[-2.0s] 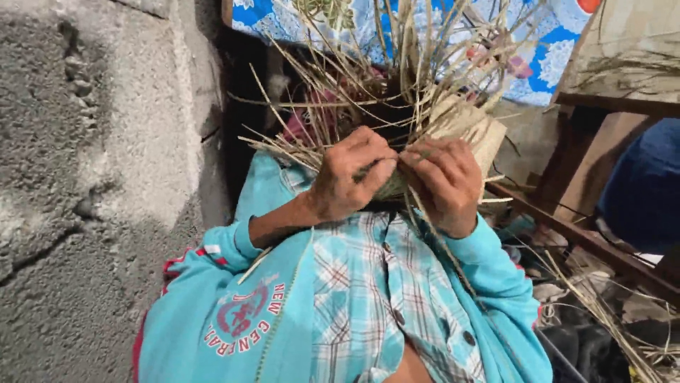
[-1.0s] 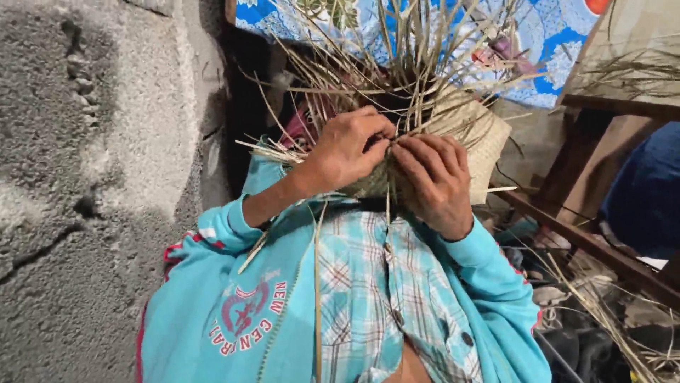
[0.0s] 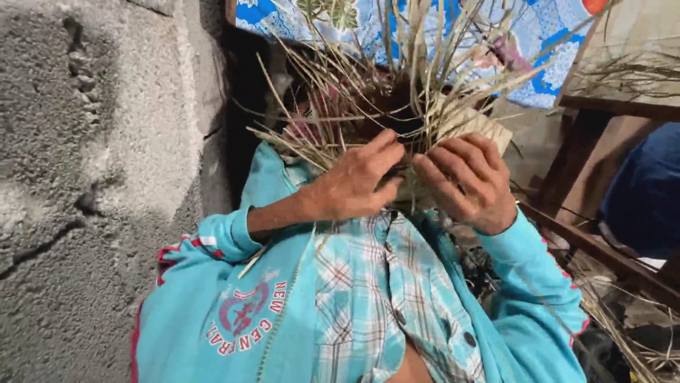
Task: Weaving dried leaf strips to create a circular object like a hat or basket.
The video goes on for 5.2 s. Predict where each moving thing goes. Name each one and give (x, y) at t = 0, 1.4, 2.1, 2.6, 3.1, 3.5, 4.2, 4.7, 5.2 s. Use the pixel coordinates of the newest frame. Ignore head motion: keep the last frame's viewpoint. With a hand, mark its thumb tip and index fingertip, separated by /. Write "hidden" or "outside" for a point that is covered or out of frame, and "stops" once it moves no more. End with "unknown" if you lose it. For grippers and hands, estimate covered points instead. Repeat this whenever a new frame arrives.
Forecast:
left hand: (398, 182)/(403, 166) (411, 163)/(403, 173) (410, 151)/(402, 170) (412, 149)/(403, 160) (412, 152)/(408, 158) (421, 159)/(414, 165) (419, 150)/(413, 162) (419, 150)/(420, 157) (423, 148)/(422, 159)
right hand: (420, 165)/(416, 161) (419, 155)/(424, 148) (421, 171)/(417, 173) (441, 162)/(431, 154) (440, 162)/(434, 148) (432, 169)/(421, 165) (444, 187)/(440, 176) (433, 164)/(428, 163) (436, 181)/(433, 167)

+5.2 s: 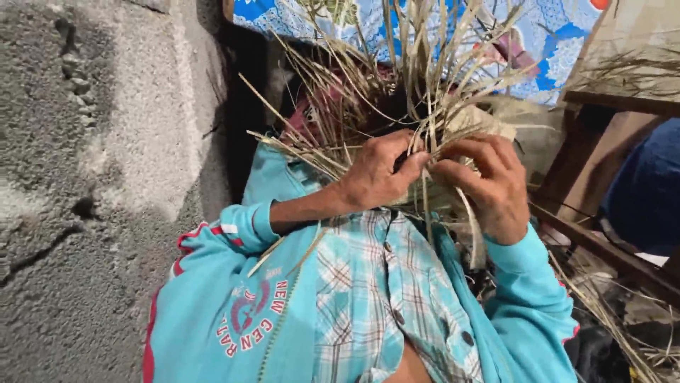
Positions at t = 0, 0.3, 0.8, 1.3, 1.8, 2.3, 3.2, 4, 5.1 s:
partly woven straw basket: (414, 128) (415, 127) (411, 123) (415, 123) (413, 123) (415, 124) (416, 125) (444, 127) (415, 129)
left hand: (424, 149)/(424, 160) (425, 152)/(426, 159) (425, 149)/(424, 160) (423, 146)/(424, 154) (428, 136)/(421, 156) (431, 145)/(428, 155) (432, 148)/(432, 154) (488, 174)/(478, 168) (421, 168)/(412, 168)
right hand: (438, 182)/(435, 168) (439, 172)/(434, 160) (439, 154)/(436, 148) (432, 150)/(427, 136) (444, 162)/(444, 148) (454, 155)/(456, 147) (492, 149)/(468, 148) (468, 175)/(474, 169) (434, 165)/(433, 156)

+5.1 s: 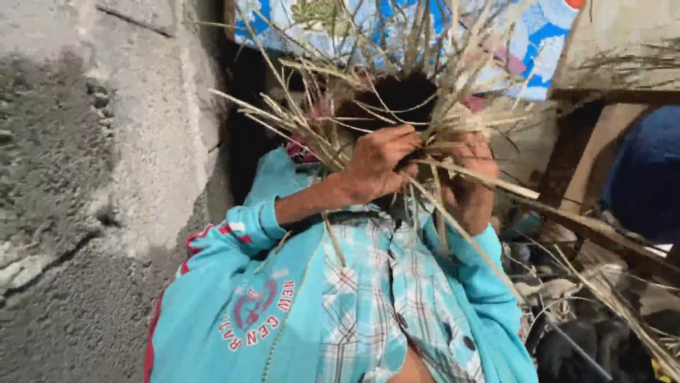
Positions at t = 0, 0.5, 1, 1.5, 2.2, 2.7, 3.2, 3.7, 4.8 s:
partly woven straw basket: (409, 122) (394, 101) (393, 94) (396, 90) (390, 101) (392, 98) (388, 97) (391, 101) (386, 104)
left hand: (418, 160)/(410, 160) (417, 126)/(399, 125) (396, 119)/(390, 114) (399, 115)/(393, 106) (385, 149)/(382, 147) (387, 144)/(375, 143) (391, 148)/(377, 137) (393, 150)/(379, 136) (378, 154)/(384, 140)
right hand: (431, 155)/(429, 146) (419, 129)/(415, 123) (402, 124)/(400, 111) (407, 147)/(408, 140) (422, 125)/(425, 129) (396, 155)/(400, 134) (386, 163)/(414, 115) (385, 165)/(417, 118) (404, 149)/(400, 141)

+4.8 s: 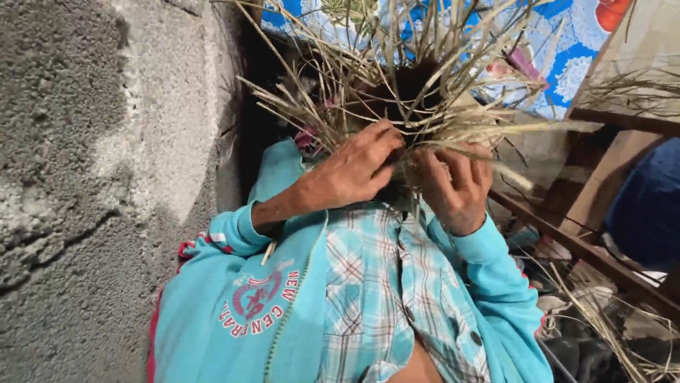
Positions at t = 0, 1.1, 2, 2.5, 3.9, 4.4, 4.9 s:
left hand: (395, 161)/(403, 148) (410, 149)/(404, 154) (407, 140)/(403, 149) (415, 142)/(408, 147) (422, 147)/(422, 144) (414, 135)/(413, 143) (425, 140)/(420, 145)
right hand: (422, 160)/(419, 152) (460, 140)/(466, 140) (411, 161)/(410, 159) (433, 159)/(433, 161) (434, 148)/(430, 139) (420, 151)/(421, 147) (425, 160)/(434, 155)

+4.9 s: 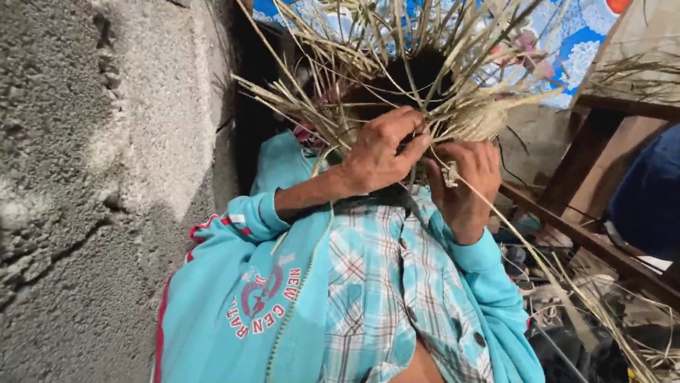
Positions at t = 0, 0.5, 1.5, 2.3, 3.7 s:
left hand: (427, 136)/(421, 141) (421, 145)/(424, 141) (429, 143)/(419, 144) (425, 141)/(419, 152) (407, 145)/(416, 136)
right hand: (427, 156)/(436, 150) (427, 150)/(422, 143) (431, 159)/(436, 154) (431, 162)/(435, 153) (429, 142)/(426, 133)

